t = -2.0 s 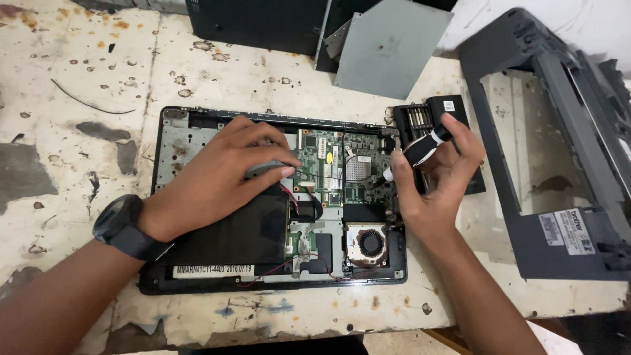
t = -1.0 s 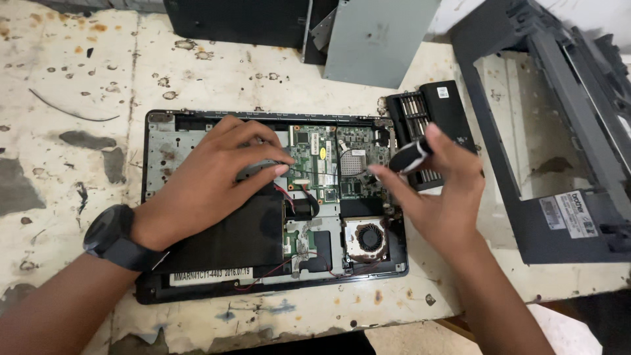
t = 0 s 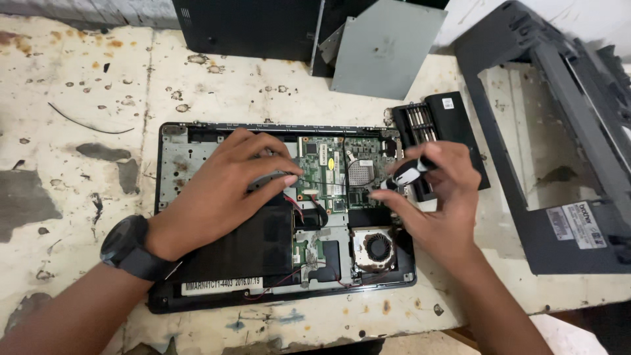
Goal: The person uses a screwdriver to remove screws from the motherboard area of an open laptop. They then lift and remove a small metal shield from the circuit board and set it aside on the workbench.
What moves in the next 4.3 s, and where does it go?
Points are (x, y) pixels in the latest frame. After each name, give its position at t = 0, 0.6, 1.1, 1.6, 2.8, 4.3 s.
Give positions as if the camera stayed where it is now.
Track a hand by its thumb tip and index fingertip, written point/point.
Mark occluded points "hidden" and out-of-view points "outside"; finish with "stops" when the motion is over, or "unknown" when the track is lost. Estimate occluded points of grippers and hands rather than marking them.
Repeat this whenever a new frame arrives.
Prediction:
right hand: (376, 195)/(426, 145) (380, 193)/(424, 148) (390, 183)/(426, 147) (396, 183)/(430, 138) (380, 183)/(432, 141) (388, 178)/(439, 141)

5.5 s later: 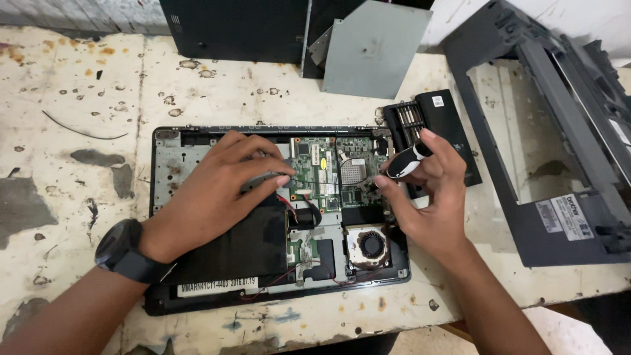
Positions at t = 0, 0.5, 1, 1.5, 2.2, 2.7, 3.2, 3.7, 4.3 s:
black and white screwdriver: (403, 163) (403, 166) (403, 165) (398, 171) (399, 167) (417, 161) (397, 216) (405, 209) (413, 210)
left hand: (280, 185)/(296, 174) (280, 184)/(297, 175) (279, 184)/(295, 176) (281, 185)/(294, 179) (279, 183)/(297, 173) (275, 179)/(293, 165) (316, 239)/(328, 225) (302, 211)/(306, 204) (234, 93)/(234, 100)
right hand: (382, 177)/(426, 135) (380, 180)/(425, 141) (384, 181)/(421, 143) (372, 186)/(416, 147) (377, 187)/(421, 143) (392, 172)/(448, 135) (363, 221)/(448, 190) (377, 214)/(454, 201) (382, 207)/(456, 212)

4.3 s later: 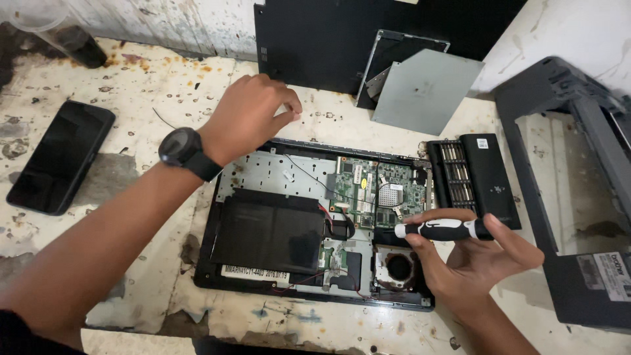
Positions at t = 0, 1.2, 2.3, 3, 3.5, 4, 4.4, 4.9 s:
black and white screwdriver: (443, 230) (462, 169) (419, 144) (412, 146) (404, 152) (409, 149) stops
left hand: (297, 112)/(296, 117) (363, 273)/(390, 210) (360, 270)/(381, 210) (360, 266)/(380, 210) stops
right hand: (414, 225)/(483, 235) (443, 168)/(504, 153) (401, 149)/(443, 121) (383, 161)/(429, 123) (383, 168)/(419, 130) (393, 164)/(429, 126) (397, 165)/(430, 123) (383, 172)/(430, 127)

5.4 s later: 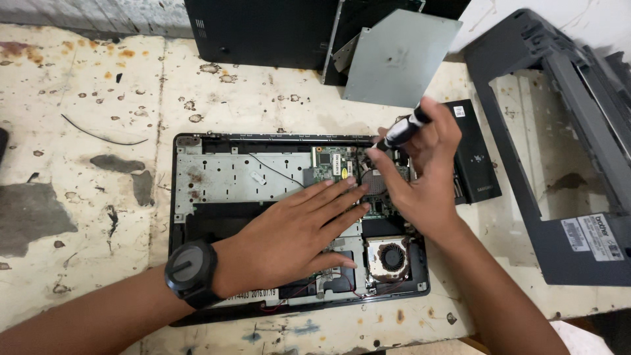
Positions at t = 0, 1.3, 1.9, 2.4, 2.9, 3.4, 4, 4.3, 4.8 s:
black and white screwdriver: (398, 133) (402, 135) (430, 124) (422, 157) (455, 137) (437, 143) (437, 142) (441, 141) (455, 133)
left hand: (354, 267)/(369, 204) (353, 266)/(369, 204) (357, 265)/(375, 203) (350, 207)/(343, 199) (335, 182)/(333, 171) (251, 101)/(249, 100) (256, 108)/(253, 95) (247, 95)/(251, 89) (246, 93)/(252, 93)
right hand: (373, 151)/(422, 104) (366, 157)/(425, 111) (399, 139)/(472, 93) (393, 176)/(466, 124) (425, 142)/(507, 107) (405, 155)/(481, 123) (406, 151)/(480, 117) (409, 150)/(484, 118) (423, 137)/(522, 112)

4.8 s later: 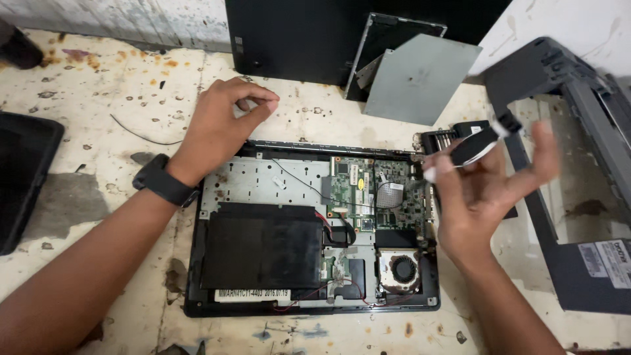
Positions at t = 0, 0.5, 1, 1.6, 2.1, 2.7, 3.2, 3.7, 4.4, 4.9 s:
black and white screwdriver: (471, 149) (442, 152) (426, 154) (425, 153) (424, 153) (424, 155) (420, 159) (415, 162) (409, 165) (415, 161)
right hand: (440, 152)/(537, 132) (411, 178)/(401, 163) (386, 213)/(395, 178) (385, 213)/(396, 177) (388, 208)/(395, 182) (387, 206)/(399, 192) (388, 205)/(400, 198) (386, 215)/(387, 201) (399, 197)/(374, 196) (397, 198)/(376, 181)

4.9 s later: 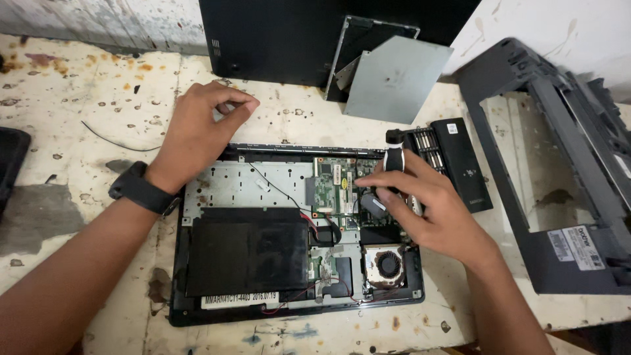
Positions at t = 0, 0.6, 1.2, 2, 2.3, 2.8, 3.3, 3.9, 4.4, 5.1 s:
black and white screwdriver: (394, 160) (398, 160) (390, 147) (402, 59) (393, 64) (394, 57) (481, 125) (475, 143) (478, 140) (453, 135)
small silver metal shield: (373, 204) (374, 203) (371, 203) (366, 104) (369, 104) (370, 100) (376, 130) stops
right hand: (379, 196)/(358, 181) (382, 192)/(362, 184) (371, 186)/(356, 177) (385, 93)/(370, 90) (386, 92)/(370, 95) (387, 88)/(374, 83) (430, 152)/(425, 127) (445, 151)/(522, 127) (453, 144)/(521, 133) (431, 143)/(489, 118)

